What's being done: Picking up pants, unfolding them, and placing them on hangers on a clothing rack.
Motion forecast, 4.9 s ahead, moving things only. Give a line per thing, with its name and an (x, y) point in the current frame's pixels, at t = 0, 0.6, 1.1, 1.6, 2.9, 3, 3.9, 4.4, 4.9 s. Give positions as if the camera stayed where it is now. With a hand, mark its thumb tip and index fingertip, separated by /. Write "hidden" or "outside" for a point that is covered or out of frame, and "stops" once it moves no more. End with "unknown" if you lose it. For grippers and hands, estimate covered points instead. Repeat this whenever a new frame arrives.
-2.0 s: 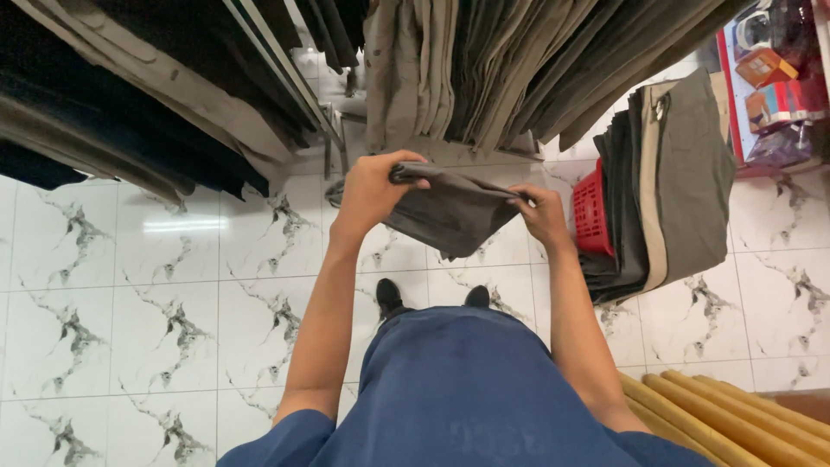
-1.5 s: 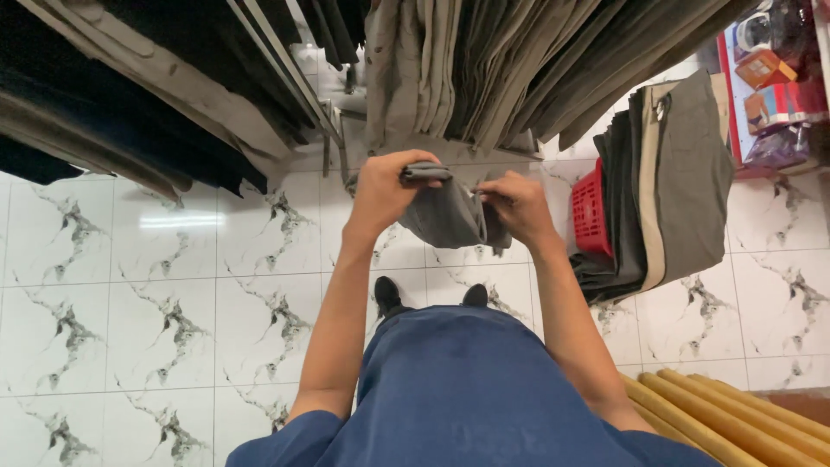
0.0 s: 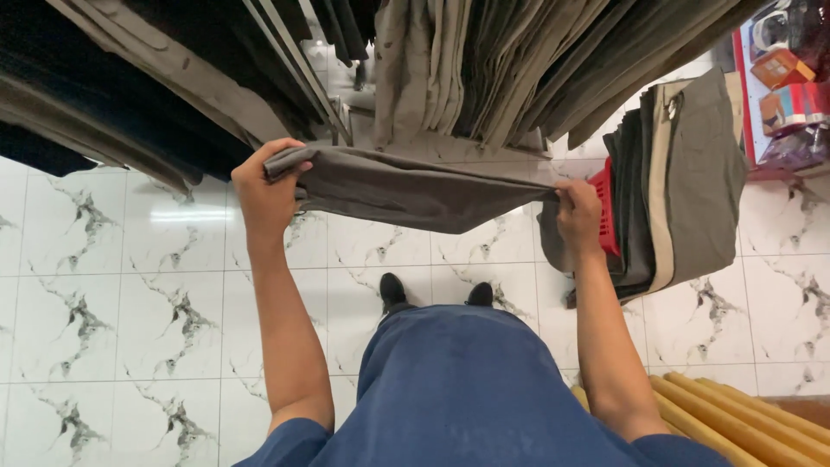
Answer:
dark gray pants: (421, 192) (462, 177) (426, 205) (377, 179) (347, 189) (324, 205) (360, 168) (350, 180) (348, 197)
left hand: (313, 160)/(305, 150) (365, 149)/(356, 143) (328, 159)/(321, 159) (234, 132)/(228, 120) (106, 154)/(97, 144) (89, 160)/(76, 148) (124, 152)/(120, 147) (115, 157)/(110, 155) (89, 182)/(77, 186)
right hand: (561, 186)/(553, 190) (574, 188)/(589, 178) (568, 206)/(575, 205) (557, 199)/(559, 203) (591, 213)/(596, 213) (618, 202)/(616, 200) (693, 166)/(700, 172) (699, 180)/(707, 188) (695, 178)/(693, 171)

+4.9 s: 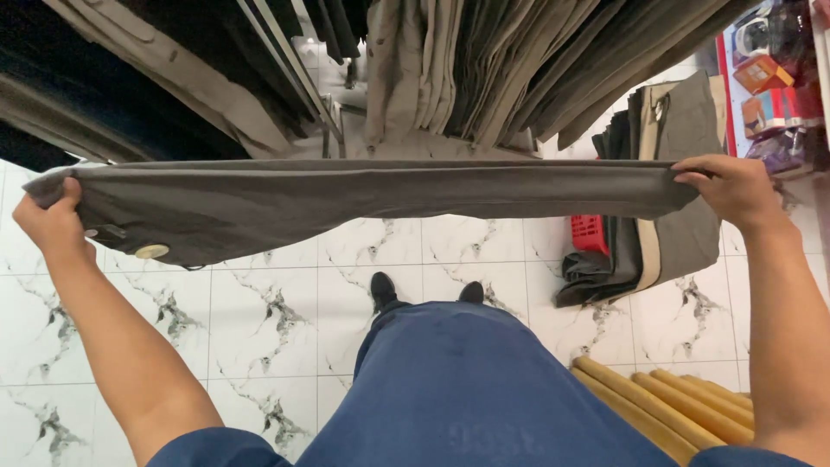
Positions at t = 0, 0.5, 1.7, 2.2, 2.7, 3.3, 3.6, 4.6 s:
dark gray pants: (340, 192) (364, 190) (393, 202) (435, 184) (495, 191) (486, 199) (469, 174) (423, 182)
left hand: (72, 174)/(59, 178) (114, 176)/(107, 172) (173, 178)/(173, 170) (237, 152)/(230, 134) (477, 172)/(488, 146) (469, 172)/(471, 170) (459, 188)/(423, 123) (325, 148)/(317, 133)
right hand: (682, 177)/(679, 170) (728, 172)/(722, 153) (737, 212)/(731, 212) (709, 213)/(712, 217) (560, 193)/(560, 170) (483, 187)/(481, 169) (479, 158)/(488, 144) (511, 141)/(529, 131)

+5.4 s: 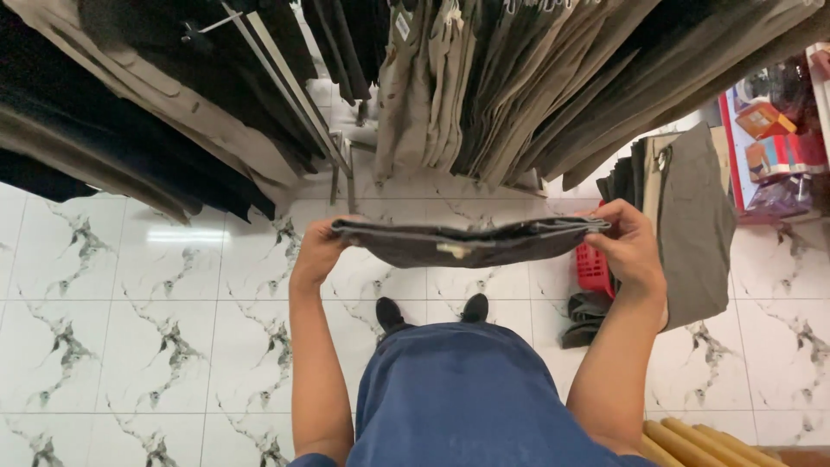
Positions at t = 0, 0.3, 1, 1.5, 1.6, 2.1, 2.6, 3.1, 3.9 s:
dark gray pants: (467, 246) (482, 240) (506, 232) (478, 229) (476, 231) (480, 245) (471, 234) (459, 231) (498, 224)
left hand: (368, 237)/(367, 231) (385, 231)/(380, 215) (453, 222)/(448, 213) (480, 227)/(487, 216) (484, 239)/(479, 215) (450, 230)/(457, 220) (447, 226)/(457, 216) (452, 229)/(452, 206) (398, 224)/(404, 219)
right hand: (575, 237)/(587, 218) (585, 240)/(597, 226) (626, 188)/(637, 166) (489, 228)/(485, 217) (493, 223)/(484, 219) (498, 231)/(469, 210) (476, 220)/(471, 205) (470, 214)/(465, 197) (543, 194)/(548, 181)

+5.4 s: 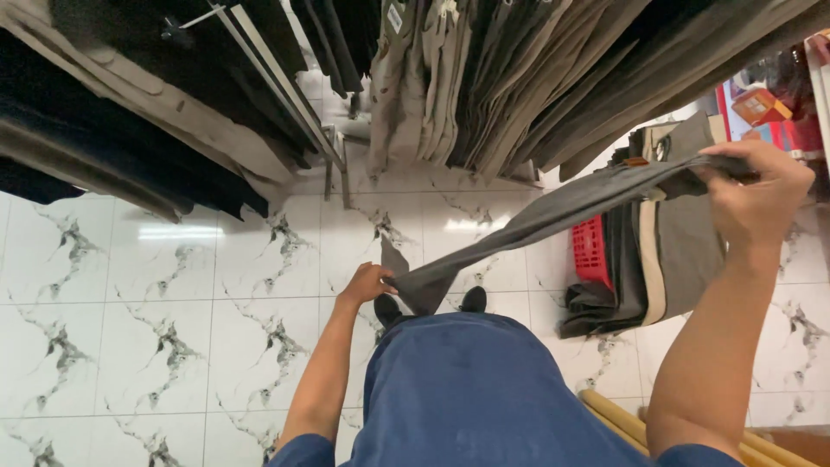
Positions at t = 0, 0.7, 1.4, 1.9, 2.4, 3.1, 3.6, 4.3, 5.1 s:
dark gray pants: (551, 218) (494, 195) (555, 227) (534, 237) (500, 216) (489, 191) (523, 241) (518, 216) (481, 200)
left hand: (401, 293)/(388, 288) (337, 211)/(351, 202) (317, 265)/(328, 259) (295, 251)/(302, 252) (208, 231)/(216, 223) (184, 238)/(194, 233) (181, 248)/(195, 242) (175, 264)/(188, 259) (485, 211)/(486, 178)
right hand: (702, 160)/(708, 150) (636, 174)/(635, 165) (803, 156)/(784, 164) (735, 184)/(742, 170) (756, 196)/(765, 190) (740, 201)/(740, 192) (738, 198)/(745, 192) (738, 151)/(763, 140) (480, 191)/(486, 156)

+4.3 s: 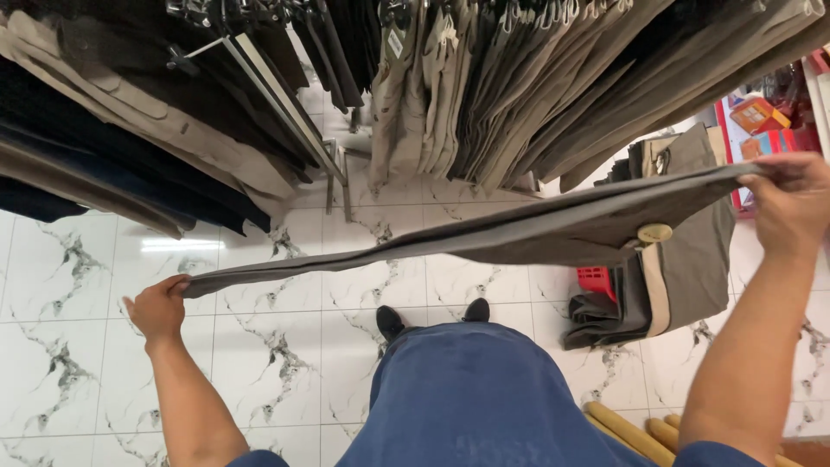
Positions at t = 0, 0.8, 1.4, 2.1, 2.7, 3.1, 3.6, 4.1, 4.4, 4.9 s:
dark gray pants: (519, 235) (481, 221) (464, 220) (438, 233) (460, 273) (457, 224) (458, 222) (452, 235) (444, 216) (459, 264)
left hand: (176, 284)/(189, 279) (485, 230)/(486, 198) (432, 206)/(443, 205) (381, 215)/(381, 221) (373, 260)/(374, 240) (373, 200)/(375, 193) (371, 203)/(373, 194) (365, 231)/(365, 224) (371, 191)/(374, 177) (376, 243)/(377, 234)
right hand: (737, 170)/(762, 160) (480, 214)/(485, 180) (570, 262)/(571, 230) (520, 219)/(534, 199) (539, 266)/(542, 249) (545, 202)/(542, 185) (546, 200)/(544, 183) (546, 234)/(535, 221) (525, 194)/(526, 171) (547, 246)/(541, 227)

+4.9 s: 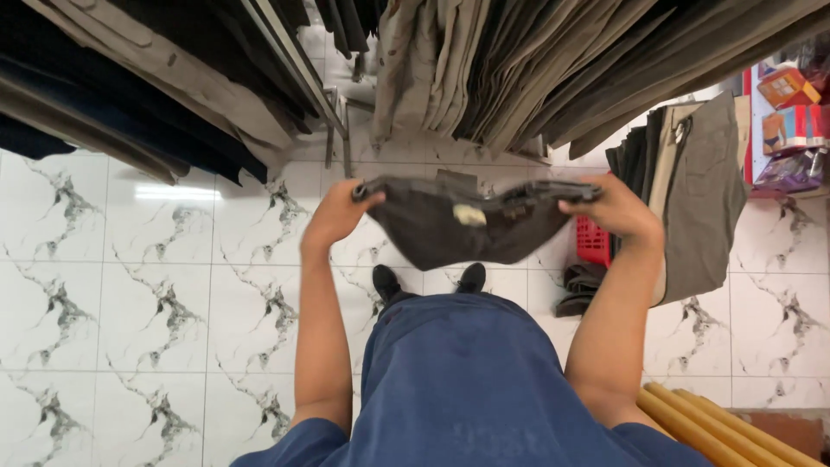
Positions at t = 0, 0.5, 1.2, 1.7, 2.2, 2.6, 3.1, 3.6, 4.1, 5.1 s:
dark gray pants: (467, 227) (464, 238) (501, 213) (533, 194) (537, 184) (513, 174) (470, 167) (432, 171) (386, 152) (349, 98)
left hand: (381, 200)/(383, 190) (386, 219)/(388, 209) (421, 212)/(418, 194) (435, 171)/(435, 169) (440, 185)/(433, 182) (419, 156)/(408, 143) (366, 143)/(365, 135) (331, 152)/(325, 136) (285, 133)/(280, 122) (285, 83)/(289, 71)
right hand: (560, 213)/(556, 193) (567, 232)/(555, 212) (609, 184)/(604, 163) (639, 163)/(636, 142) (640, 168)/(632, 145) (622, 149)/(616, 125) (588, 141)/(584, 117) (545, 137)/(542, 121) (498, 121)/(505, 109) outside

